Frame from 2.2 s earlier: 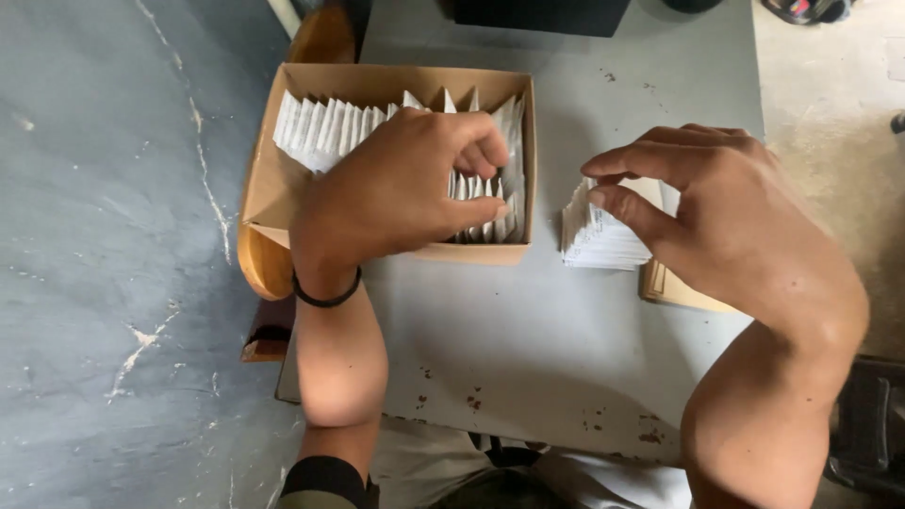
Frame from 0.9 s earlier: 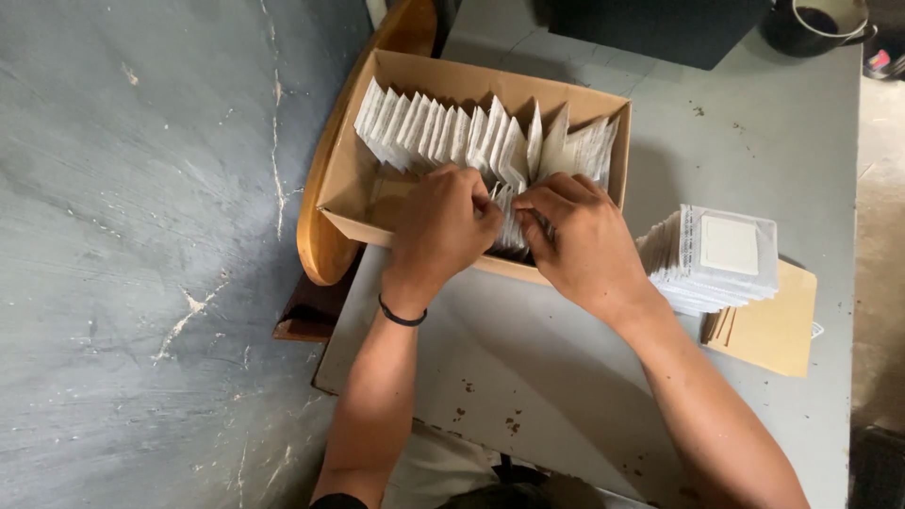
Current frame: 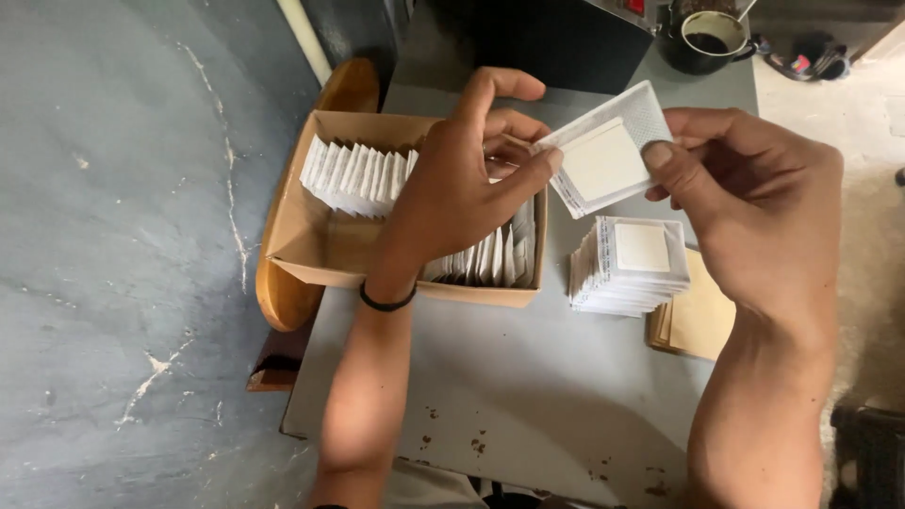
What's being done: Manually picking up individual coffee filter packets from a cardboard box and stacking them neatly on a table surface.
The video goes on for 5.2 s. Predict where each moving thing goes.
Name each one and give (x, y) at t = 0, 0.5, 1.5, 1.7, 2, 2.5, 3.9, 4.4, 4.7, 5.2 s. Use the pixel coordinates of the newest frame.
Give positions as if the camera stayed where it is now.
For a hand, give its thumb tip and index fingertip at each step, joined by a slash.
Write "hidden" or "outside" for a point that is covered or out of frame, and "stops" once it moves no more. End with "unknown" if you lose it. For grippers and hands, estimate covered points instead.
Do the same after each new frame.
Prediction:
white coffee filter packet: (605, 153) (606, 191) (609, 205) (617, 206) (620, 207) (625, 208) (663, 168) (647, 155) (655, 167) (657, 161)
left hand: (557, 157)/(539, 105) (614, 168)/(608, 158) (623, 174)/(610, 174) (629, 174)/(615, 178) (629, 177)/(608, 184) (632, 172)/(608, 184) (652, 214)/(662, 145) (631, 151)/(609, 174) (632, 152)/(635, 168) (647, 149)/(634, 140)
right hand: (648, 148)/(650, 121) (622, 178)/(641, 153) (617, 187)/(628, 173) (625, 186)/(636, 180) (623, 188)/(631, 177) (640, 182)/(647, 182) (683, 146)/(680, 150) (701, 119)/(705, 204) (652, 165)/(663, 166) (636, 181)/(631, 150)

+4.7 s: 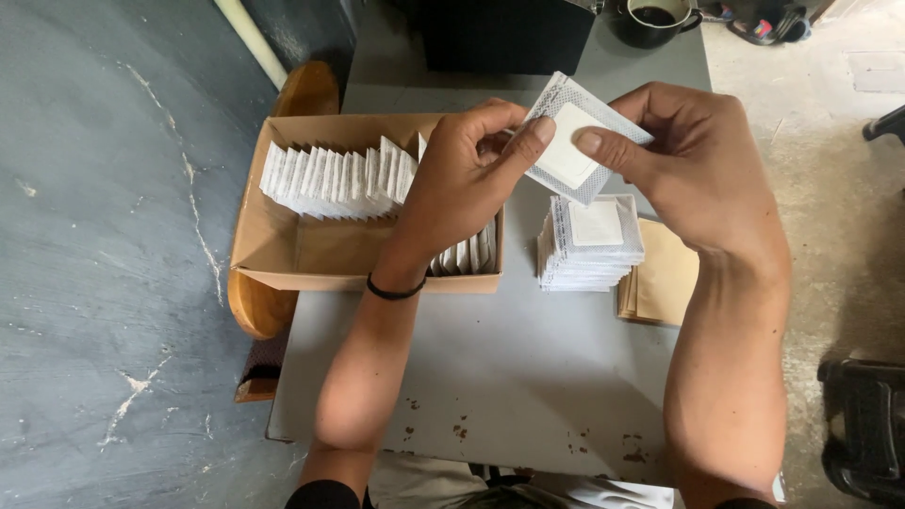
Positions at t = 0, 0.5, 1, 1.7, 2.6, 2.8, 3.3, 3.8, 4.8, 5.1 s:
white coffee filter packet: (578, 140) (579, 133) (587, 118) (580, 106) (560, 91) (548, 88) (579, 104) (594, 143) (603, 185) (607, 212)
left hand: (549, 127)/(560, 142) (557, 122)/(553, 115) (558, 146)/(559, 140) (570, 148)/(567, 125) (543, 111)/(524, 133) (534, 101)/(520, 133) (551, 112)/(557, 113) (575, 157)/(580, 150) (570, 184)/(569, 179) (571, 205)/(567, 186)
right hand: (577, 138)/(589, 138) (564, 155)/(559, 126) (559, 161)/(554, 134) (581, 147)/(580, 129) (589, 89)/(645, 59) (555, 128)/(565, 104) (589, 118)/(575, 107) (595, 127)/(595, 120) (617, 164)/(624, 146) (623, 187)/(634, 181)

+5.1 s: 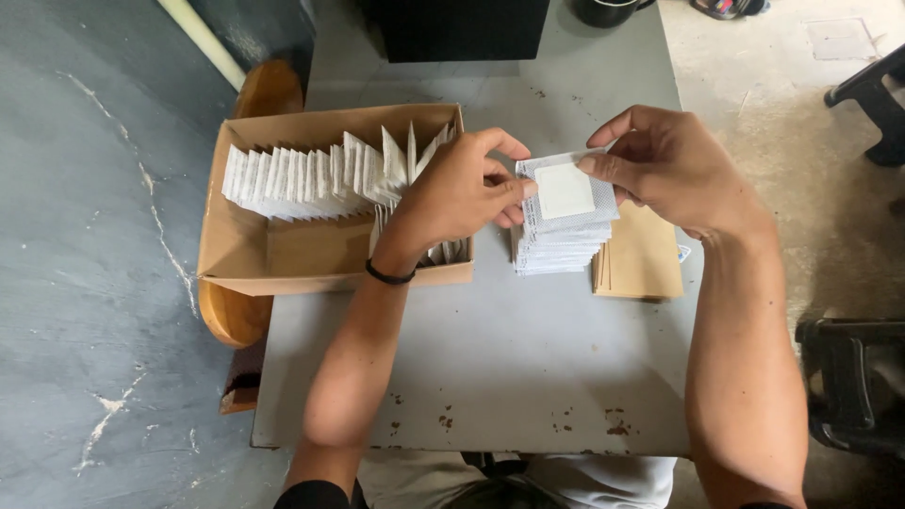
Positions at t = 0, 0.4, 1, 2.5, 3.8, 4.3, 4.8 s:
white coffee filter packet: (566, 189) (569, 195) (570, 198) (572, 201) (545, 210) stops
left hand: (532, 186)/(528, 167) (539, 189)/(529, 170) (539, 191)/(528, 177) (547, 248)/(560, 179) (371, 210)/(359, 225) (372, 218)/(378, 212) (368, 221)/(377, 213)
right hand: (583, 164)/(593, 157) (580, 173)/(589, 170) (580, 174)/(592, 176) (588, 168)/(601, 181) (502, 179)/(502, 180) (476, 200)/(477, 205) (473, 203)/(474, 205)

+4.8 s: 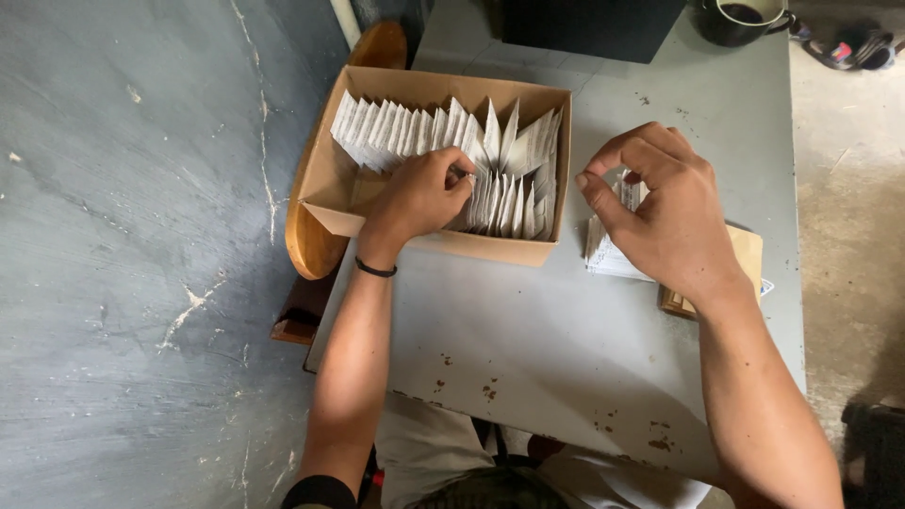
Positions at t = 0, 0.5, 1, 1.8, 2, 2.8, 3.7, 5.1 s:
white coffee filter packet: hidden hidden (520, 142) (674, 154) (667, 149) (683, 112) (701, 128) (689, 121)
left hand: (465, 182)/(472, 177) (462, 175)/(461, 166) (496, 102)/(510, 85) (691, 132)/(693, 127) (686, 105)/(669, 129) (669, 88)/(658, 81) (698, 96)/(692, 101) (666, 101)/(683, 69)
right hand: (588, 178)/(588, 181) (596, 178)/(596, 181) (605, 172)/(600, 169) (695, 133)/(693, 113) (698, 126)/(698, 117) (677, 177)/(690, 141) (670, 153)/(667, 128) (768, 82)/(719, 95)

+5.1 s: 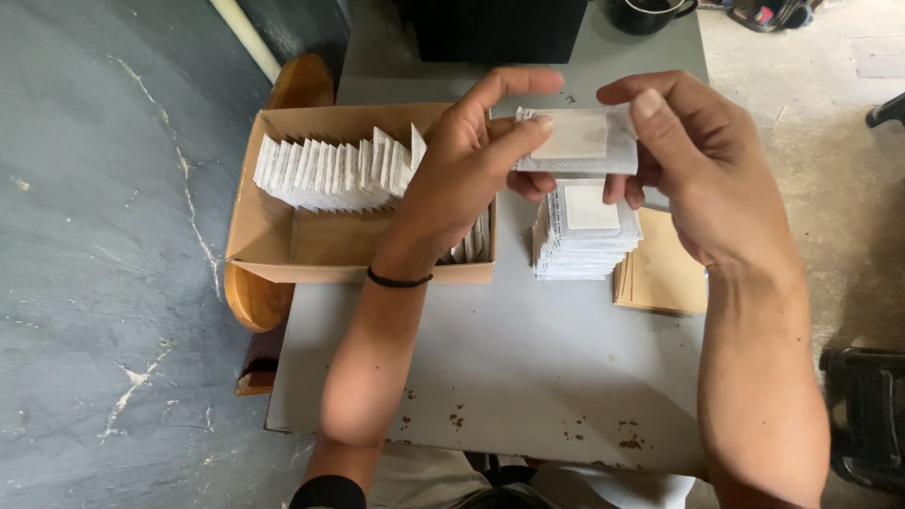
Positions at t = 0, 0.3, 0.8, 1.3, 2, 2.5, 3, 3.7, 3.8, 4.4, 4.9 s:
white coffee filter packet: (577, 140) (582, 145) (592, 136) (590, 138) (605, 145) (591, 188) (580, 301) (567, 309) stops
left hand: (548, 124)/(563, 88) (550, 115)/(572, 124) (577, 146)/(579, 138) (573, 153)/(578, 135) (580, 168)/(586, 157) (547, 197)/(546, 190) (511, 306)/(544, 302) (547, 355)/(548, 316) (548, 341)/(545, 315) (552, 340)/(548, 316) (550, 336)/(555, 313)
right hand: (636, 96)/(602, 109) (581, 155)/(589, 131) (601, 139)/(616, 124) (623, 119)/(627, 115) (620, 133)/(641, 149) (617, 186)/(634, 174) (604, 315)/(599, 309) (598, 323)/(591, 321) (592, 330)/(586, 324) (583, 336)/(590, 316) (582, 336)/(589, 314)

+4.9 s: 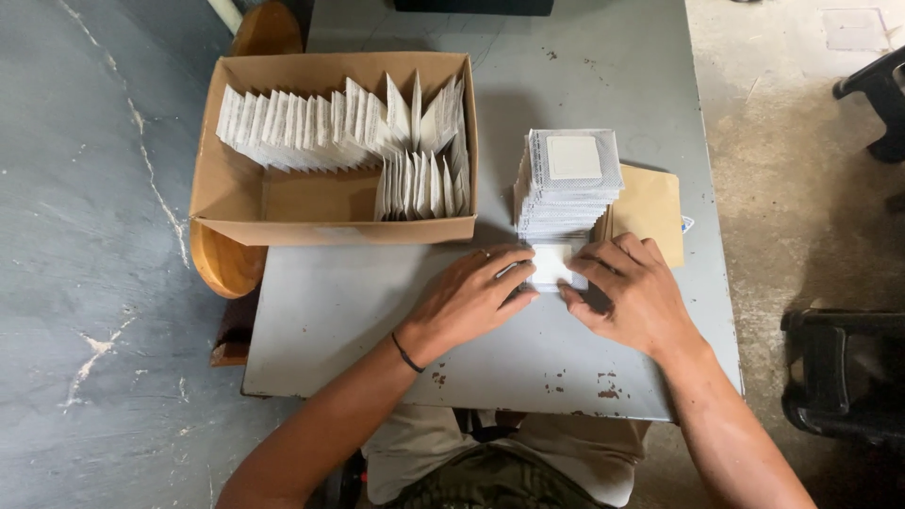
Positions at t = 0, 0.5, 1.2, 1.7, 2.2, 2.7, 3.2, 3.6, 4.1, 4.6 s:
white coffee filter packet: hidden hidden hidden hidden (393, 107) (492, 62) (541, 92) (546, 91) (544, 103) (544, 103)
left hand: (532, 293)/(537, 269) (528, 287)/(543, 266) (384, 174)/(364, 165) (370, 180)/(366, 171) (341, 77)/(350, 84) (444, 27)/(449, 39) (531, 70)/(539, 61) (543, 59)/(537, 75) (557, 62)/(551, 80) (560, 78)/(543, 93)
right hand: (563, 291)/(570, 270) (561, 280)/(565, 280) (502, 280)/(517, 294) (466, 254)/(483, 266) (479, 130)/(471, 128) (508, 97)/(538, 93) (568, 80)/(565, 52) (579, 61)/(590, 44) (579, 55)/(585, 41) (577, 44)/(577, 60)

